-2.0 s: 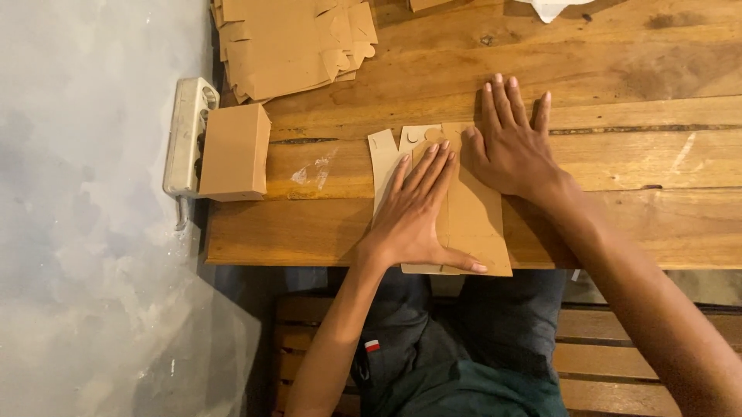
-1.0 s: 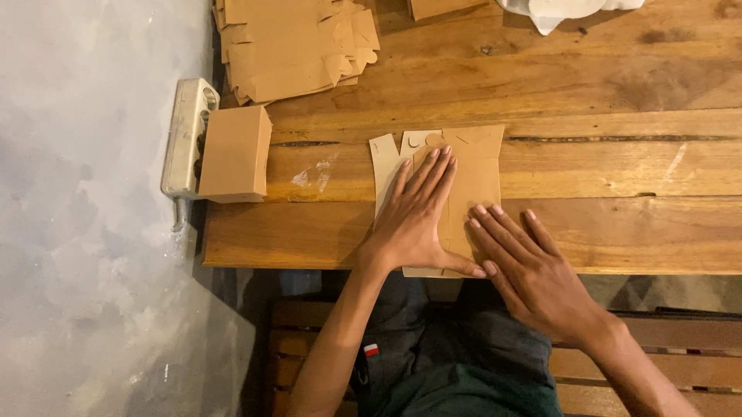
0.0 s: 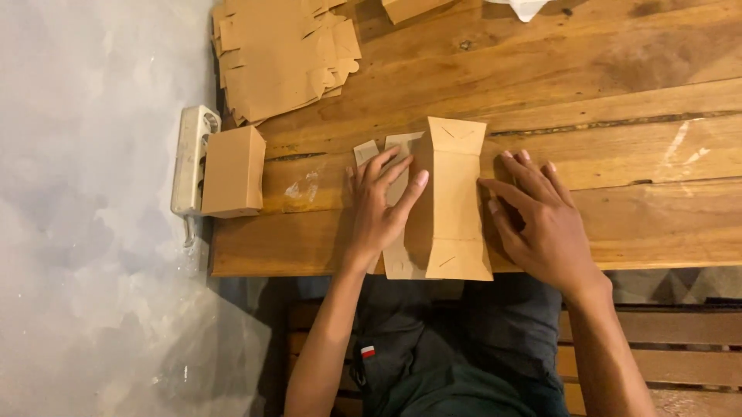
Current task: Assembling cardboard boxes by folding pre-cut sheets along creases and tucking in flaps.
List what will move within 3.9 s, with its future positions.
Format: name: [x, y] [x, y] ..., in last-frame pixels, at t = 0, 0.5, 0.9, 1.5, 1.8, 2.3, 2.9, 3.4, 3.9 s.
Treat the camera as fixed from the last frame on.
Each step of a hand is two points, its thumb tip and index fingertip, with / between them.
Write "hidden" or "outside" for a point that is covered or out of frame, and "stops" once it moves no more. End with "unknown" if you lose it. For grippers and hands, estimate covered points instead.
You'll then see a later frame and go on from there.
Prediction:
brown pre-cut cardboard box blank: [434, 203] [436, 196] [455, 203] [456, 200] [443, 200] [428, 195] [446, 190] [453, 192] [453, 192]
left hand: [427, 178]/[414, 159] [462, 161]/[463, 108] [503, 187]/[507, 123] [385, 189]/[358, 167] [362, 198]/[343, 156] [340, 187]/[366, 147] [468, 246]/[455, 161] [427, 181]/[402, 138] [428, 201]/[397, 149]
right hand: [489, 205]/[480, 181] [493, 213]/[484, 193] [621, 183]/[635, 134] [473, 222]/[471, 185] [422, 225]/[425, 182] [475, 183]/[453, 154] [453, 223]/[447, 171] stops

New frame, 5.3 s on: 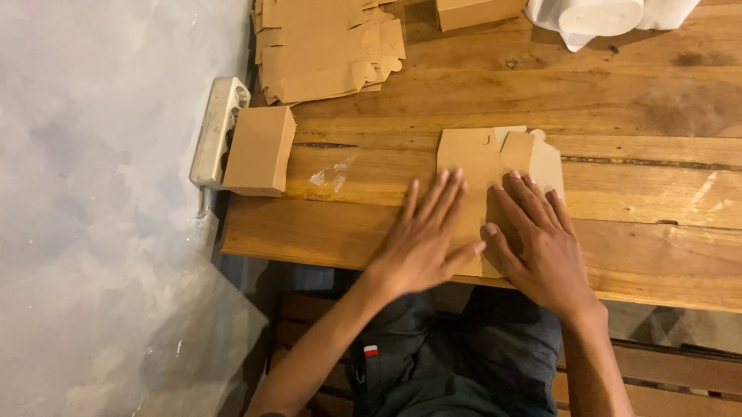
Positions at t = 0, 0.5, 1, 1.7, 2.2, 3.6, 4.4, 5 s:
brown pre-cut cardboard box blank: [495, 203] [495, 202] [497, 202] [497, 201] [498, 202] [483, 183] [436, 208] [436, 180]
left hand: [484, 242]/[466, 180] [480, 232]/[460, 166] [497, 238]/[469, 168] [485, 206]/[461, 143] [508, 278]/[487, 201] [399, 186]/[395, 122] [477, 293]/[482, 233] [475, 192]/[480, 201]
right hand: [488, 231]/[493, 183] [490, 231]/[494, 183] [493, 232]/[496, 183] [513, 227]/[496, 186] [522, 233]/[521, 184] [582, 209]/[586, 170] [555, 283]/[522, 249] [541, 226]/[533, 209]

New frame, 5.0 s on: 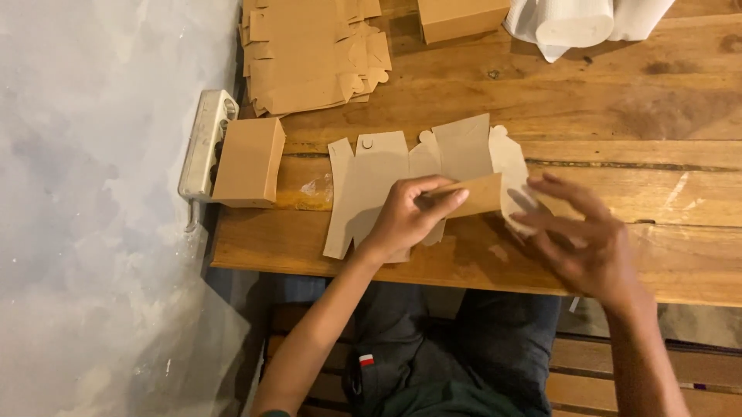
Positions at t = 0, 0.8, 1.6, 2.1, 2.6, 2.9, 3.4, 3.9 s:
brown pre-cut cardboard box blank: [427, 188] [433, 166] [434, 166] [434, 166] [444, 168] [454, 181] [471, 168] [505, 179]
left hand: [465, 198]/[470, 207] [477, 187]/[478, 193] [484, 185]/[486, 193] [488, 191]/[488, 194] [486, 232]/[489, 225] [467, 262]/[472, 262] [407, 230]/[411, 217] [411, 207]/[449, 181]
right hand: [529, 228]/[521, 212] [507, 193]/[497, 184] [504, 206]/[504, 196] [499, 200]/[497, 195] [533, 135]/[508, 154] [539, 123]/[509, 159] [563, 224]/[527, 212] [469, 293]/[480, 245]

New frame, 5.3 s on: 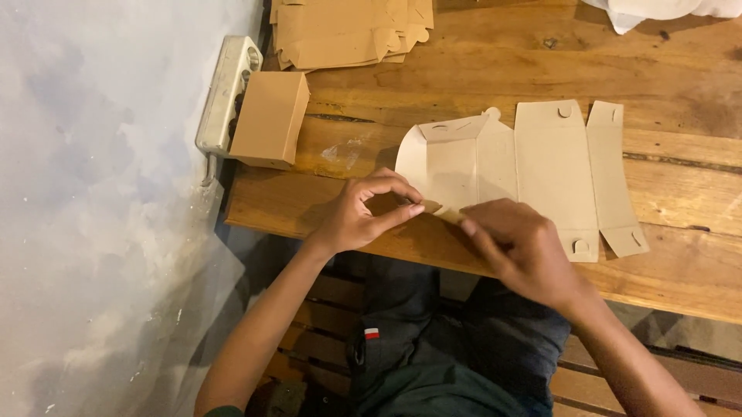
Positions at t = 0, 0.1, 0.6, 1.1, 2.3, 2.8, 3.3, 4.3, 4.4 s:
brown pre-cut cardboard box blank: [510, 176] [510, 176] [511, 176] [515, 177] [512, 175] [519, 158] [514, 117] [517, 140] [516, 140]
left hand: [419, 212]/[425, 203] [421, 213]/[425, 205] [438, 212]/[432, 197] [442, 217]/[449, 184] [440, 224]/[444, 202] [458, 206]/[460, 191] [445, 145]/[450, 120] [478, 154]/[471, 155] [484, 158]/[474, 158]
right hand: [459, 226]/[451, 227] [474, 211]/[462, 217] [464, 198]/[459, 209] [466, 199]/[460, 212] [455, 212]/[453, 217] [504, 149]/[475, 175] [540, 176]/[511, 143] [491, 182]/[492, 174] [490, 181]/[483, 174]

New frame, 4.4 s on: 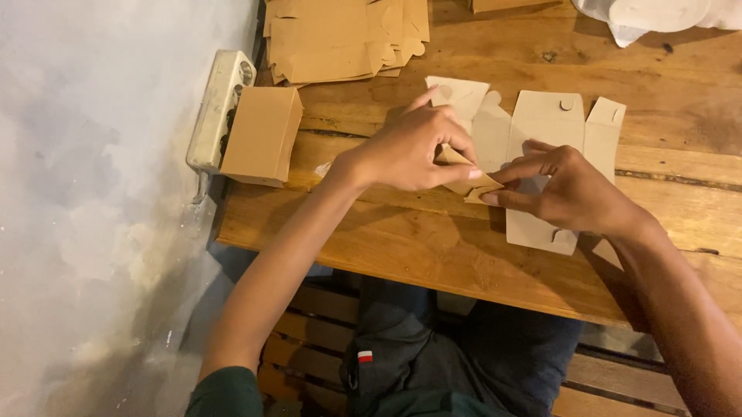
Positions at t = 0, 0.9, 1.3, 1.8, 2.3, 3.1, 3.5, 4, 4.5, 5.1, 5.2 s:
brown pre-cut cardboard box blank: [514, 160] [518, 158] [520, 151] [513, 93] [469, 113] [474, 115] [472, 114] [477, 109] [523, 111] [538, 161] [533, 166]
left hand: [481, 179]/[470, 178] [495, 187]/[486, 188] [480, 193]/[484, 183] [471, 156]/[473, 149] [496, 142]/[495, 123] [500, 154]/[495, 128] [500, 152]/[502, 145] [507, 173]/[494, 140] [486, 189]/[493, 168] [441, 154]/[449, 149] [457, 199]/[473, 179]
right hand: [487, 203]/[480, 194] [486, 203]/[504, 216] [485, 198]/[494, 195] [601, 166]/[583, 161] [528, 137]/[525, 144] [535, 131]/[534, 153] [557, 117]/[543, 132] [553, 118]/[536, 122] [607, 116]/[549, 81] [567, 224]/[619, 79] [558, 220]/[628, 83]

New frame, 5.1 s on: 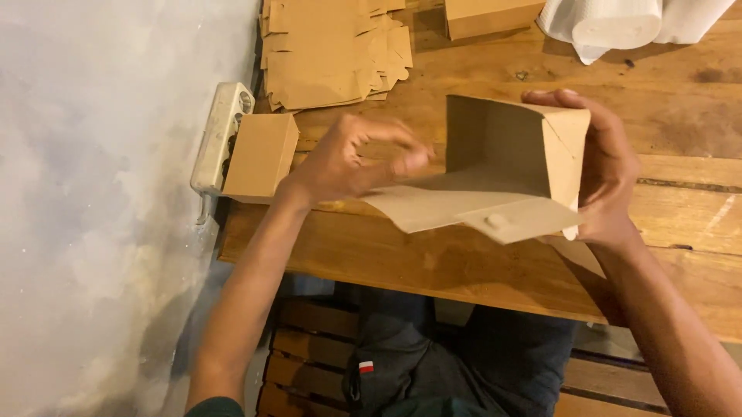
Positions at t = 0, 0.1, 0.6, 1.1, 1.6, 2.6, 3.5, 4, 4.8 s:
brown pre-cut cardboard box blank: [504, 171] [499, 176] [471, 181] [459, 182] [466, 192] [455, 190] [465, 160] [483, 144] [476, 163]
left hand: [417, 169]/[426, 164] [432, 207]/[449, 189] [468, 180]/[476, 173] [456, 164]/[466, 158] [465, 179]/[475, 173] [484, 193]/[485, 167] [440, 206]/[440, 217] [417, 200]/[415, 202] [510, 145]/[511, 165]
right hand: [534, 226]/[565, 98] [526, 223]/[571, 102] [494, 218]/[542, 139] [508, 181]/[503, 170] [511, 174]/[521, 178] [519, 161]/[521, 158] [534, 124]/[519, 109] [546, 112]/[565, 77] [543, 140]/[546, 138]

